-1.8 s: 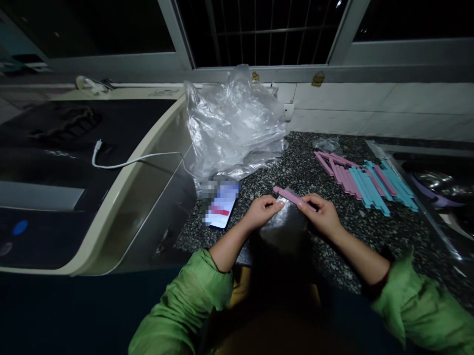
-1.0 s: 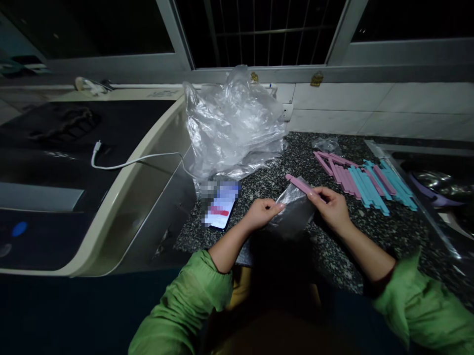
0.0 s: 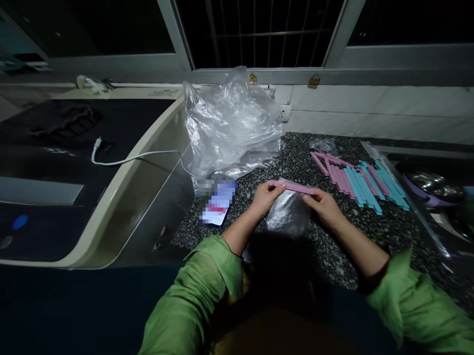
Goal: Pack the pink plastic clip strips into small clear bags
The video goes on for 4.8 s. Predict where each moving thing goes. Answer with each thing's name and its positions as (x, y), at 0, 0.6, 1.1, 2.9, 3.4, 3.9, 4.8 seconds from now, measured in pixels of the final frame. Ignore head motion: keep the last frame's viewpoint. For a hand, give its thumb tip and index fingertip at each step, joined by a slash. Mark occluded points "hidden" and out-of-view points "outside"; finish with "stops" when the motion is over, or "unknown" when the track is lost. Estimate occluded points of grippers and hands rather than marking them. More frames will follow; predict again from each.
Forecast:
pink plastic clip strip: (293, 186) (282, 179) (276, 175) (306, 134) (306, 140) stops
small clear plastic bag: (288, 211) (283, 203) (278, 198) (294, 132) (293, 138) stops
small clear plastic bag: hidden hidden hidden hidden hidden (318, 147) (290, 199)
left hand: (289, 185)/(284, 187) (277, 179)/(274, 181) (270, 174)/(267, 177) (302, 148)/(297, 138) (296, 147)/(296, 139) (293, 154)/(296, 151) (276, 184)/(279, 191)
right hand: (300, 197)/(298, 197) (292, 204)/(294, 206) (290, 208)/(295, 211) (307, 137)/(312, 138) (315, 143)/(323, 138) (322, 143)/(320, 142) (299, 203)/(297, 203)

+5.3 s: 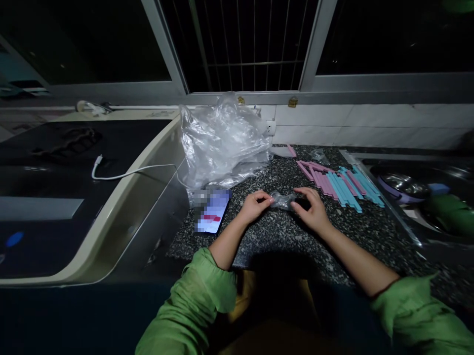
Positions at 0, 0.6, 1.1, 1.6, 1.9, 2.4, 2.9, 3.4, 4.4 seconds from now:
left hand: (275, 200)/(274, 203) (273, 203)/(277, 203) (268, 196)/(269, 199) (267, 194)/(266, 197) (269, 192)/(265, 197) (273, 200)/(272, 199) (271, 204)/(274, 203) (274, 201)/(273, 199) (267, 192)/(266, 195)
right hand: (292, 202)/(291, 192) (295, 199)/(295, 202) (297, 199)/(298, 202) (299, 197)/(300, 200) (297, 201)/(295, 202) (304, 192)/(302, 191) (303, 195)/(302, 197) (298, 200)/(297, 201) (294, 202)/(294, 200)

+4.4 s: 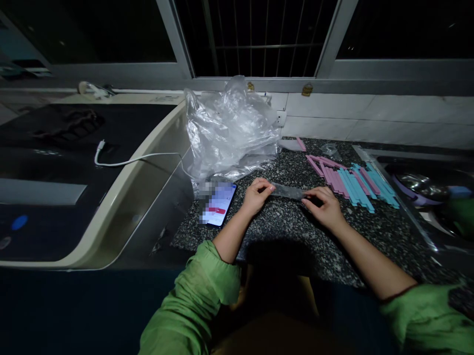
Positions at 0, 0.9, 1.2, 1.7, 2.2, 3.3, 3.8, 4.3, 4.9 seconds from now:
small clear plastic bag: (288, 192) (286, 194) (287, 207) (283, 213) (288, 219) (284, 215) (282, 216) (283, 218) (283, 220)
left hand: (275, 187)/(274, 190) (273, 184)/(270, 187) (280, 192)/(275, 195) (280, 194)/(277, 196) (288, 201)/(282, 202) (285, 198)/(280, 201) (283, 198)/(279, 201) (286, 201)/(284, 203) (287, 204)/(287, 206)
right hand: (303, 198)/(303, 197) (298, 201)/(301, 207) (302, 199)/(302, 202) (294, 210)/(298, 214) (293, 208)/(295, 213) (297, 204)/(299, 208) (295, 205)/(298, 210) stops

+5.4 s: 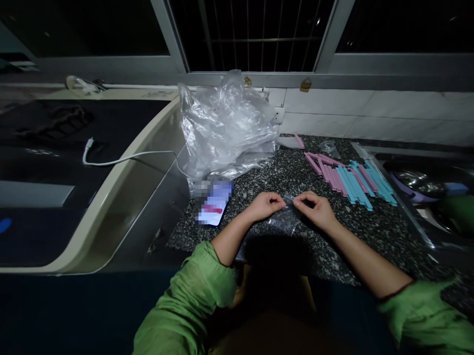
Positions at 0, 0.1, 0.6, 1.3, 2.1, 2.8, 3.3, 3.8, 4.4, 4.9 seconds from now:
small clear plastic bag: (284, 216) (284, 216) (285, 216) (286, 215) (279, 193) (268, 188) (274, 196) (280, 201) stops
pink plastic clip strip: (313, 164) (313, 164) (313, 164) (313, 164) (310, 160) (301, 163) (295, 183) (285, 192) stops
left hand: (286, 205)/(285, 208) (287, 206)/(286, 209) (289, 208)/(286, 210) (293, 212)/(289, 211) (278, 190)/(276, 194) (264, 186)/(265, 191) (271, 195)/(274, 185) (278, 201)/(284, 194) (287, 196)/(285, 200) (285, 191)/(284, 200)
right hand: (293, 201)/(294, 204) (292, 201)/(294, 205) (296, 198)/(299, 203) (293, 199)/(294, 204) (308, 163)/(310, 165) (302, 166)/(305, 168) (297, 187)/(298, 186) (289, 197)/(289, 195) stops

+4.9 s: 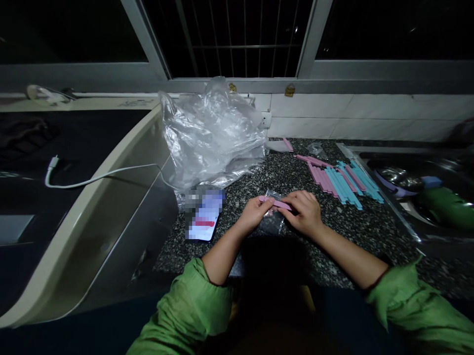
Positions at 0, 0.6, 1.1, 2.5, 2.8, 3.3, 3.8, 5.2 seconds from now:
pink plastic clip strip: (276, 202) (278, 202) (276, 202) (274, 201) (274, 201) (274, 201) (274, 199) (282, 195)
left hand: (278, 198)/(277, 207) (268, 194)/(272, 203) (268, 191)/(271, 209) (263, 190)/(271, 209) (263, 190)/(271, 209) (263, 189)/(270, 207) (263, 189)/(271, 207) (261, 185)/(267, 203)
right hand: (279, 206)/(281, 202) (284, 206)/(281, 202) (283, 205)/(279, 202) (283, 205)/(279, 202) (283, 204)/(279, 201) (283, 203)/(279, 200) (283, 203)/(279, 199) (293, 199)/(290, 194)

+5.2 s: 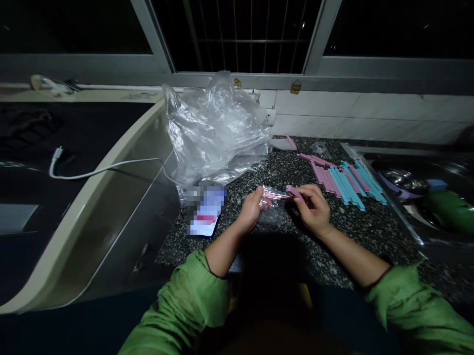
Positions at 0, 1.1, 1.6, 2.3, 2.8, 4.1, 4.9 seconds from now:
small clear plastic bag: (273, 203) (267, 203) (266, 201) (264, 200) (261, 199) (265, 203) (270, 205)
pink plastic clip strip: (285, 193) (295, 192) (298, 191) (298, 190) (297, 189) (297, 198) (304, 194)
left hand: (264, 183)/(269, 201) (257, 180)/(264, 194) (256, 178)/(262, 194) (252, 178)/(260, 192) (250, 177)/(257, 191) (255, 178)/(261, 196) (274, 194)/(270, 194)
right hand: (296, 197)/(293, 192) (306, 193)/(306, 190) (310, 191)/(310, 186) (310, 189)/(308, 186) (308, 189)/(307, 186) (288, 201)/(289, 196) (298, 193)/(299, 192)

